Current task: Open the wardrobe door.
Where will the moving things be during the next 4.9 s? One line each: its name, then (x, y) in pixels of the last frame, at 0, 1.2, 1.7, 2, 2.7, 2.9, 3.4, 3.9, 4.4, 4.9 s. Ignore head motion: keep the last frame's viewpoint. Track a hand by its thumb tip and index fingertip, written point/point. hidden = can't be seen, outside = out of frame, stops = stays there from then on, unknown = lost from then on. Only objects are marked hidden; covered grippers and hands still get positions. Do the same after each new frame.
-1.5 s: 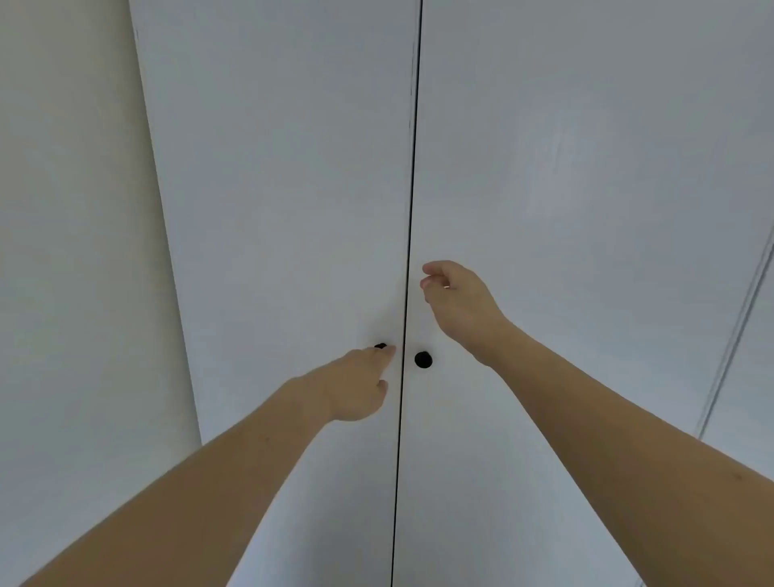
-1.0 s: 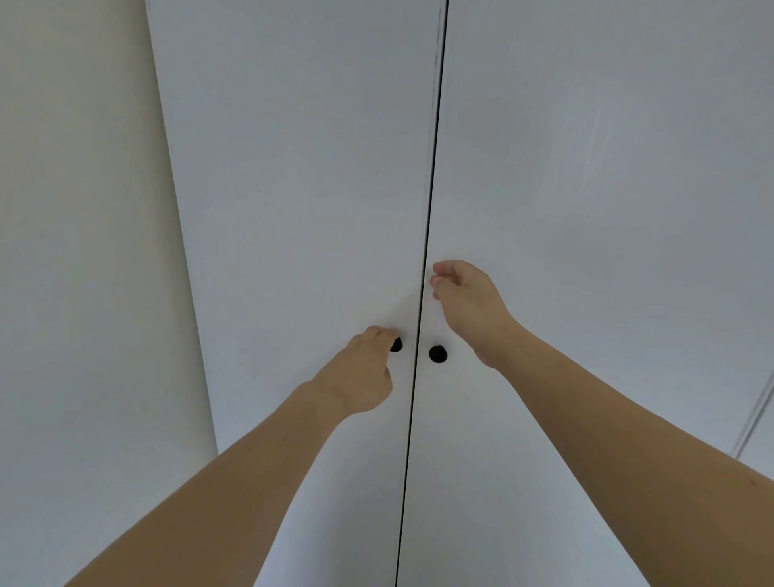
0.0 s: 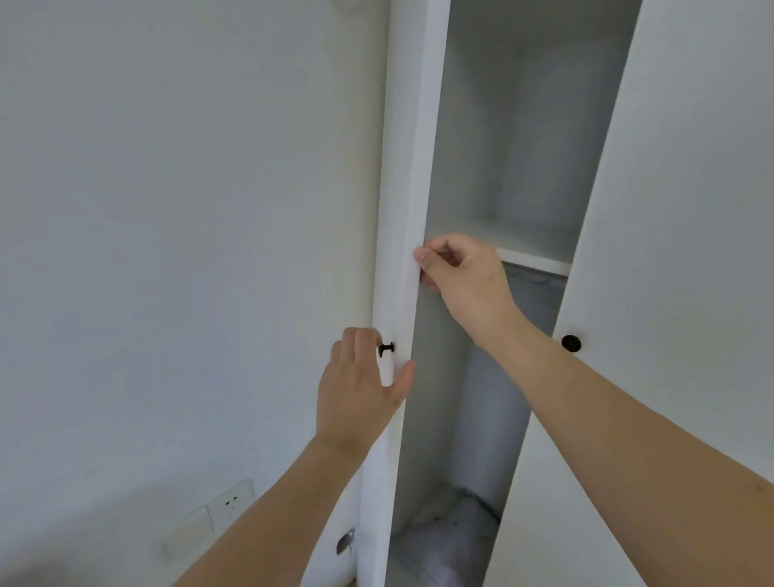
white wardrobe door: (397, 290) (292, 290) (282, 299) (332, 554) stops
white wardrobe door: (671, 303) (671, 303) (671, 303) (671, 303) (671, 303) (671, 303) (583, 290) (561, 396) outside outside
left hand: (410, 367)/(379, 349) (201, 332)/(199, 313) (220, 340)/(195, 305) (335, 332)/(312, 298) (534, 347)/(533, 322) (543, 346)/(558, 327) (537, 360)/(539, 372) (558, 476)/(547, 475) outside unknown
right hand: (417, 251)/(414, 261) (251, 281)/(236, 235) (286, 268)/(273, 227) (436, 245)/(427, 199) (574, 237)/(583, 200) (569, 245)/(576, 217) (556, 258)/(569, 236) (600, 274)/(623, 241) outside unknown

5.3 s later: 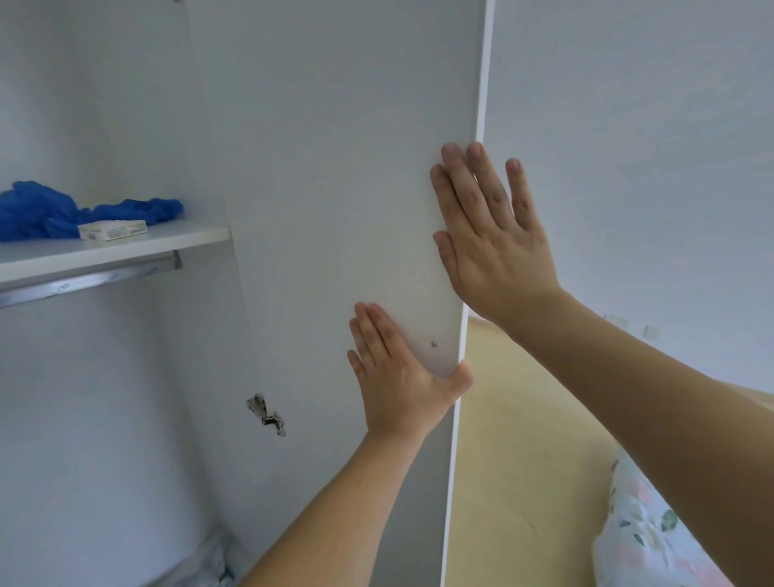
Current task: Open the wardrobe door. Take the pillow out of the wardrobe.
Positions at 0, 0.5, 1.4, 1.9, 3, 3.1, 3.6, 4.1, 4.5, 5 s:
white wardrobe door: (351, 290) (363, 326) (363, 326) (363, 326) (363, 326) (363, 326) (363, 326) hidden hidden hidden
floral pillow: (203, 566) (203, 566) (203, 566) (203, 566) outside outside outside outside outside outside
left hand: (466, 361)/(370, 309) (272, 397)/(233, 355) outside outside outside outside outside outside unknown
right hand: (444, 221)/(448, 159) (290, 291)/(286, 225) outside outside outside outside outside outside outside outside

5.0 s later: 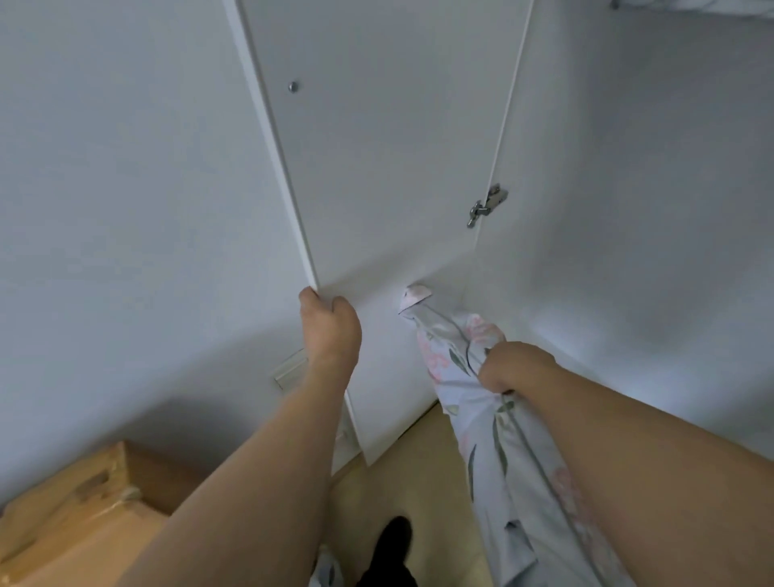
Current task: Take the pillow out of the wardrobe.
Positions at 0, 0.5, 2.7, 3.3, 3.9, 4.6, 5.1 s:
white wardrobe door: (381, 169) (454, 185) (629, 187) stops
floral pillow: (508, 460) (589, 498) outside outside outside outside (668, 575)
left hand: (333, 306)/(329, 303) (473, 367)/(454, 382) outside outside outside (710, 410)/outside (719, 373)/outside
right hand: (495, 378)/(503, 362) (574, 411)/(586, 402) outside outside outside outside (713, 578)/(691, 570)

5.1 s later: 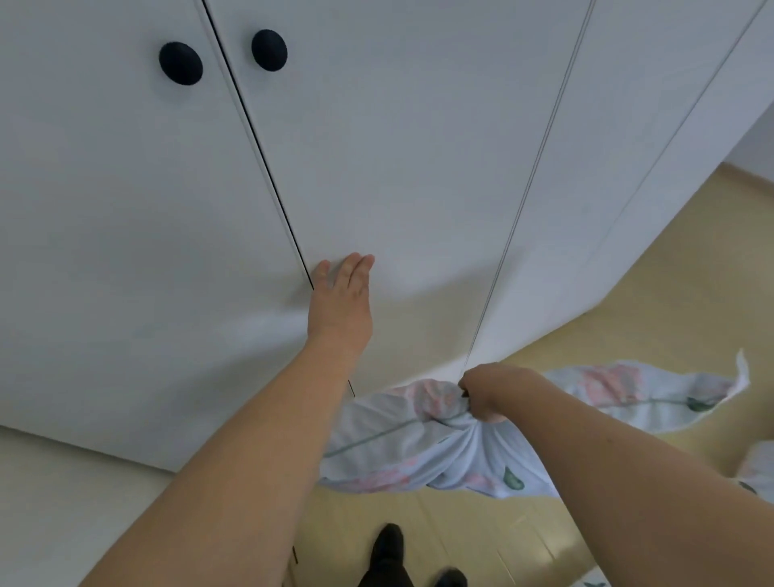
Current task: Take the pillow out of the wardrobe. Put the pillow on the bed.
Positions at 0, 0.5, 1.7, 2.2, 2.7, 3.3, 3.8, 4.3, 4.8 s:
floral pillow: (484, 442) (471, 438) outside outside outside outside outside outside outside
left hand: (356, 299)/(365, 261) (354, 310)/(364, 264) outside outside unknown
right hand: (482, 396)/(474, 402) (474, 387)/(472, 395) outside outside outside outside outside outside outside

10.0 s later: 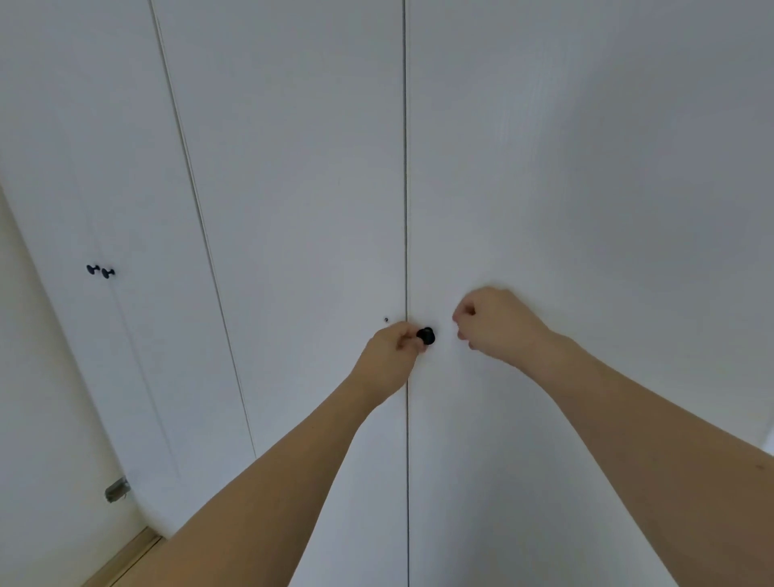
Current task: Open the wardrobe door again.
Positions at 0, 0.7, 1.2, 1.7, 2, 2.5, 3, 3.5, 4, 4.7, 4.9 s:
white wardrobe door: (593, 290) (577, 269) (567, 281) (523, 315) (519, 373) (562, 471) outside outside (649, 408) stops
white wardrobe door: (308, 290) (308, 290) (308, 290) (308, 290) (308, 290) (308, 290) (308, 290) (308, 290) (308, 290) (307, 296) (312, 318)
left hand: (414, 340)/(426, 346) (409, 349)/(413, 358) (392, 342)/(414, 349) (390, 372)/(406, 373) (391, 439)/(409, 439) outside/(538, 532) outside unknown
right hand: (469, 312)/(460, 323) (415, 279)/(403, 271) (399, 269)/(420, 279) (373, 266)/(404, 244) (376, 290)/(395, 224) (480, 390)/(488, 268) outside unknown

